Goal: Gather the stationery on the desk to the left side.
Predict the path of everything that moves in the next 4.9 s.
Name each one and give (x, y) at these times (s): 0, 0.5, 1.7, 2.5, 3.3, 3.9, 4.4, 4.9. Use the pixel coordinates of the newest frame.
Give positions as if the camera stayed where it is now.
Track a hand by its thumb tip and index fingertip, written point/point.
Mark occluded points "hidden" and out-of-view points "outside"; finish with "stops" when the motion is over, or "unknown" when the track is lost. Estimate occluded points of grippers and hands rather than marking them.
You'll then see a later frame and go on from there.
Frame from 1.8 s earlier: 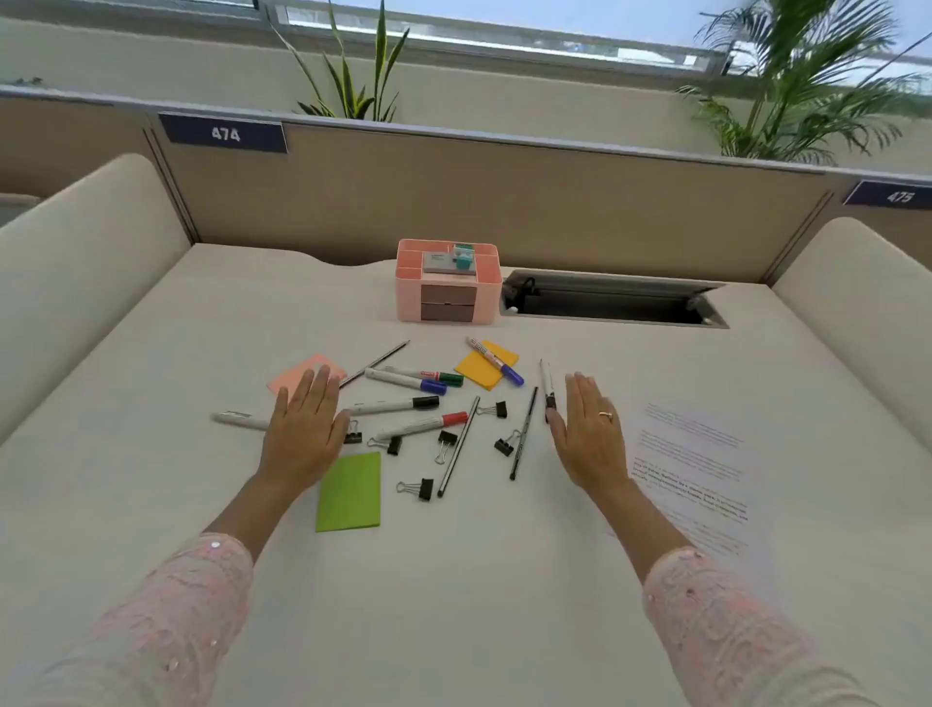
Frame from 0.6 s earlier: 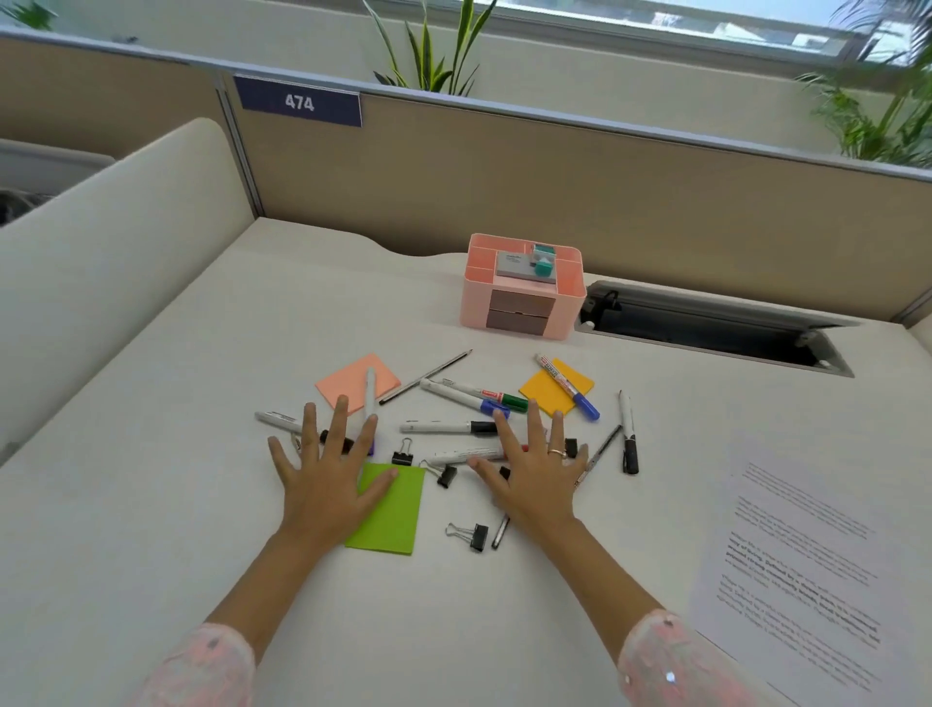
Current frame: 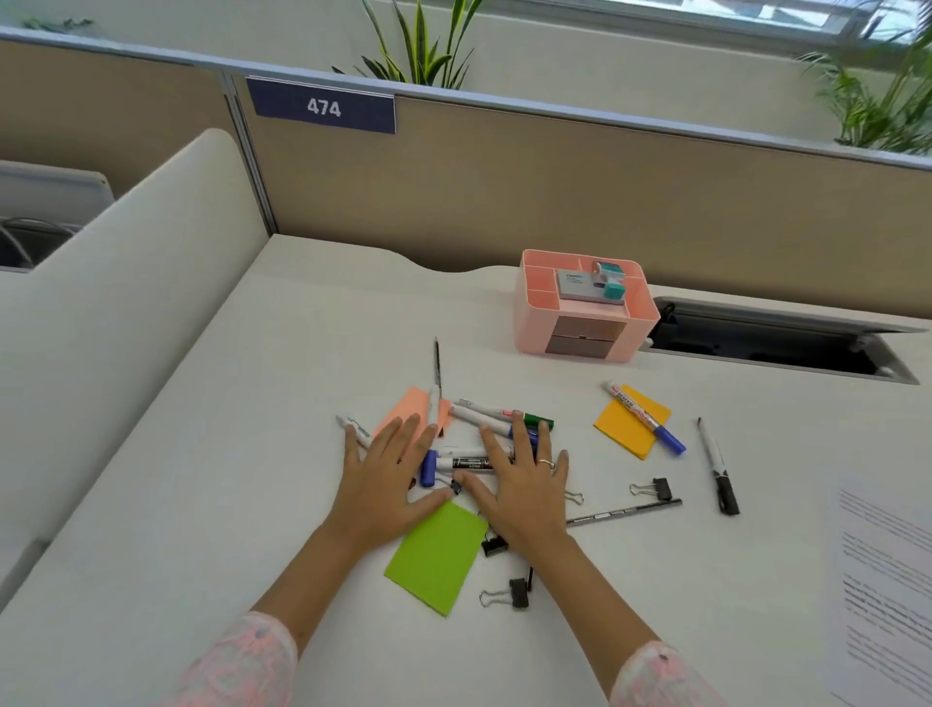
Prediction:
green sticky note pad: (437, 557) (363, 535) (362, 539) (362, 539) (362, 539) (362, 539) (378, 541) (377, 517)
orange sticky note pad: (414, 413) (355, 388) (349, 378) stops
yellow sticky note pad: (632, 421) (632, 421) (621, 418) (476, 418) (431, 442) (430, 432) (430, 432) (424, 424)
green-capped marker: (513, 417) (476, 406) (480, 400) (452, 398) (430, 416) (420, 407) stops
red-capped marker: (565, 510) (565, 510) (565, 510) (418, 445) (405, 459) (389, 463) (389, 463) (379, 436)
blue-capped labelled marker: (644, 417) (644, 417) (630, 405) (478, 396) (443, 409) (435, 419) stops
blue-capped white marker: (488, 423) (421, 394) (422, 392) (422, 392) (412, 385) (406, 377) stops
blue-capped white marker: (431, 442) (368, 394) (363, 403) (349, 402) (397, 380) (390, 366) stops
black-capped marker: (717, 466) (717, 466) (717, 466) (717, 466) (717, 466) (717, 466) (717, 466) (457, 408)
black-capped marker: (357, 430) (309, 407) (314, 409) (311, 408) (344, 409) (369, 411) (359, 420) (354, 406)
black-capped marker: (469, 461) (394, 433) (426, 431) (416, 430) (411, 438) (395, 433) stops
silver pen: (525, 584) (410, 537) (447, 503) (447, 503) (447, 503) (447, 503) (437, 538) (412, 578)
dark patterned pencil: (623, 512) (524, 493) (524, 493) (470, 530) (454, 558) (454, 558) (459, 542) (397, 573)
slim grey pen: (437, 372) (380, 356) (396, 346) stops
black binder clip: (513, 593) (454, 594) (478, 564) stops
black binder clip: (655, 490) (655, 490) (655, 488) hidden (563, 507) hidden hidden hidden
left hand: (449, 486)/(431, 427) (379, 452)/(367, 407) (398, 454)/(380, 413) (380, 447)/(369, 413) (380, 427)/(378, 394) (359, 446)/(356, 412) (368, 493)/(354, 454) (369, 470)/(348, 441)
right hand: (460, 469)/(483, 429) (385, 437)/(413, 417) (623, 427)/(646, 399) (489, 409)/(487, 385) (454, 430)/(446, 398) (518, 437)/(520, 413) (425, 554)/(490, 472) (394, 472)/(443, 425)

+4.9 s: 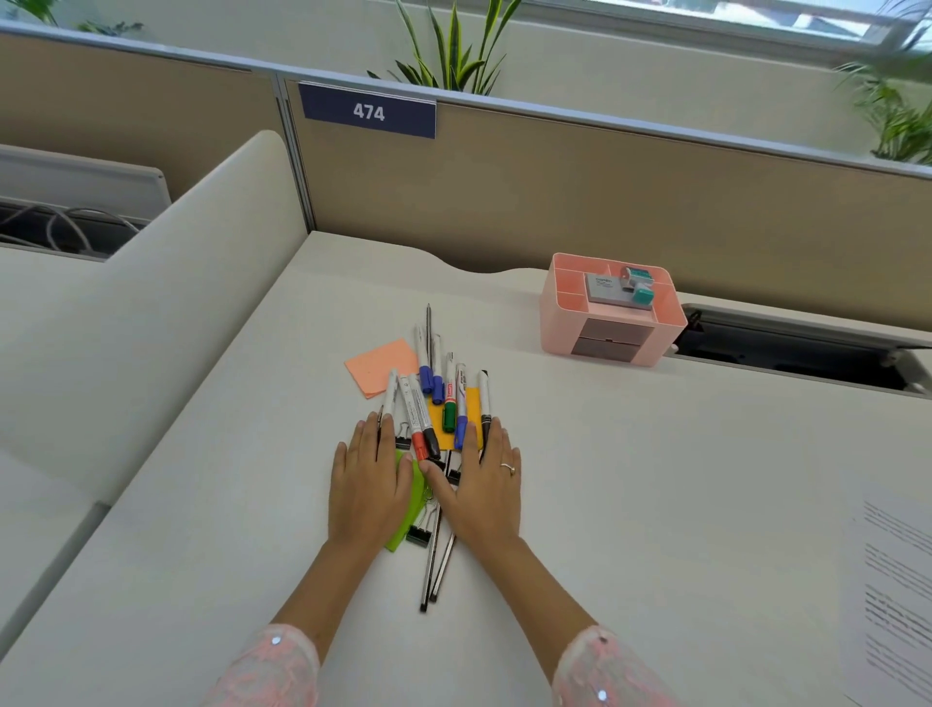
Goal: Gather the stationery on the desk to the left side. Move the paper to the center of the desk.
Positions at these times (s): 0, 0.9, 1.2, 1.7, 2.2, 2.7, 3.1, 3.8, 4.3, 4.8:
green sticky note pad: (408, 503) (350, 504) (365, 484) stops
printed paper sheet: (894, 605) (894, 605) (894, 605) (922, 626) (791, 575) (729, 549) (721, 544) (691, 511) (606, 481) (593, 480)
black-capped marker: (389, 396) (385, 415) stops
silver pen: (443, 561) (456, 527) stops
left hand: (404, 457)/(383, 430) (417, 471)/(418, 431) (514, 513)/(525, 465) (581, 535)/(560, 491) (588, 535)/(566, 487) (584, 535)/(563, 492) (587, 537)/(566, 490) (596, 535)/(566, 483) (598, 509)/(577, 461) (578, 503)/(556, 478)
right hand: (430, 459)/(475, 419) (508, 476)/(527, 458) (600, 507)/(606, 488) (862, 587)/(876, 564) (784, 555)/(784, 543) (783, 538)/(806, 526) (801, 553)/(857, 568) (811, 535)/(811, 542) (691, 479)/(693, 477) (689, 492)/(688, 468)

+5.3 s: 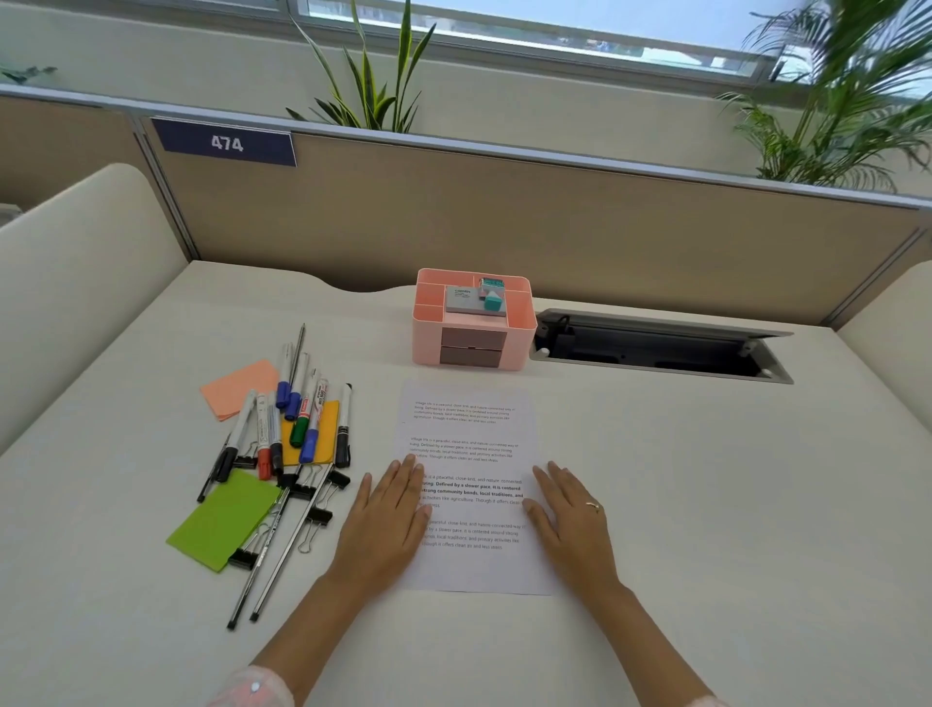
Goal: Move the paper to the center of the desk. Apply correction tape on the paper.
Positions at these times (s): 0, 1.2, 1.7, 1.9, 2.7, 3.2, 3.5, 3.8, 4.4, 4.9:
teal-handled stamp: (492, 293) (493, 294) (515, 270) (511, 270) (485, 280) (484, 279) (485, 279) (490, 279) (520, 272) (522, 274)
left hand: (424, 503)/(413, 471) (463, 308)/(459, 276) (463, 272)/(460, 269) (459, 258)/(461, 272) (460, 256)/(458, 277) (460, 257)/(458, 277) (460, 257)/(458, 279) (461, 259)/(457, 282) (466, 300)/(461, 281) (465, 303)/(455, 277)
right hand: (529, 500)/(535, 468) (484, 306)/(496, 297) (518, 277)/(530, 263) (517, 270)/(525, 257) (478, 266)/(489, 264) (478, 274)/(487, 266) (480, 274)/(488, 264) (484, 275)/(492, 266) (517, 278)/(533, 274) (522, 281)/(534, 278)

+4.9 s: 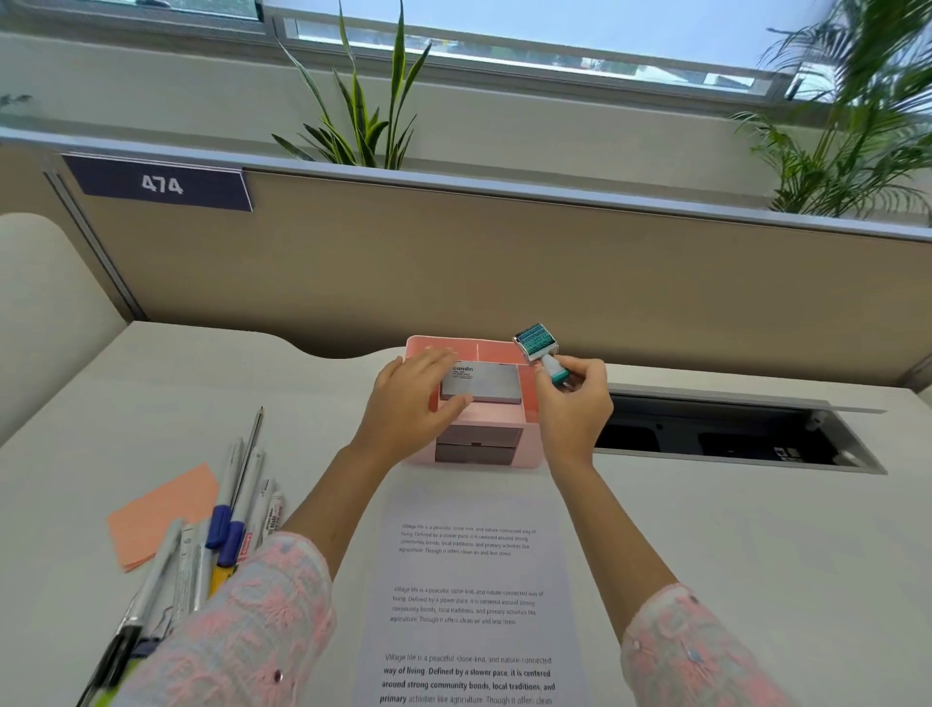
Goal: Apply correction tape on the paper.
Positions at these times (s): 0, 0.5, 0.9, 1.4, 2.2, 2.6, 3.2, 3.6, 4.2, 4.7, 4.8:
teal-handled stamp: (543, 353) (569, 472) (603, 642) outside outside outside outside outside outside outside outside
left hand: (466, 394)/(454, 355) (436, 545)/(436, 490) outside/(387, 668) outside/(383, 703) outside/(383, 706) outside/(383, 705) outside outside stops
right hand: (543, 364)/(559, 360) (580, 489)/(602, 476) (630, 675)/(632, 659) outside outside outside outside outside outside outside outside

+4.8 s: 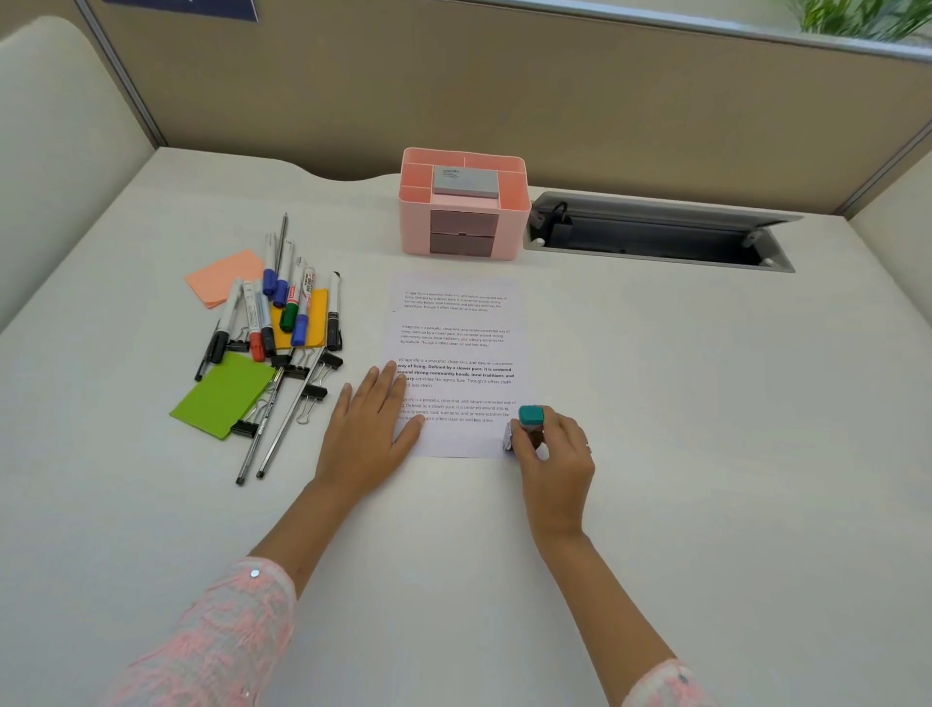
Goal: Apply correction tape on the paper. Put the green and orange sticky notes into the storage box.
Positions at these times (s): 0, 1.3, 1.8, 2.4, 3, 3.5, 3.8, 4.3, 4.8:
teal-handled stamp: (526, 424) (547, 235) (495, 173) (484, 174) stops
left hand: (415, 417)/(397, 375) (432, 326)/(421, 293) (433, 326)/(423, 303) (431, 327)/(423, 304) (404, 364)/(402, 333) (401, 425)/(393, 392) (402, 426)/(394, 391) (347, 418)/(358, 389) (259, 430)/(237, 440)
right hand: (518, 428)/(528, 417) (550, 236)/(561, 222) (487, 184)/(496, 172) (479, 188)/(495, 166) (541, 353)/(547, 334) (544, 433)/(533, 417) (549, 434)/(537, 415) (528, 401)/(530, 378) (274, 421)/(283, 438)

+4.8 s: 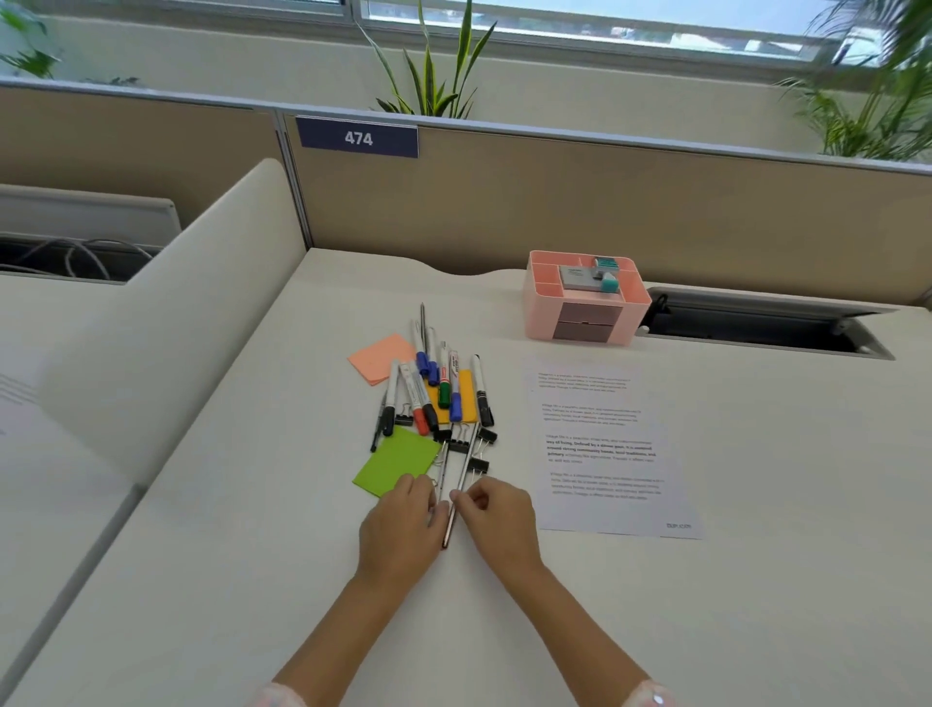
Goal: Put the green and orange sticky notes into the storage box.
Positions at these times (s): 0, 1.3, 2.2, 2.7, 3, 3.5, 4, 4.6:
green sticky note pad: (396, 461) (463, 407) (666, 251) (630, 288) stops
orange sticky note pad: (382, 357) (382, 357) (382, 357) (382, 357) (382, 357) (392, 349) (381, 356) (451, 328)
left hand: (443, 501)/(428, 510) (456, 383)/(449, 388) (476, 376)/(460, 374) (471, 388)/(464, 381) (472, 386)/(465, 380) (380, 355)/(367, 345) (371, 356)/(355, 348) (431, 301)/(428, 280)
right hand: (455, 493)/(464, 509) (495, 419)/(489, 403) (692, 272)/(680, 273) (647, 290)/(644, 292) (654, 278)/(648, 283) (511, 359)/(503, 350) (494, 370)/(487, 367) (478, 312)/(484, 302)

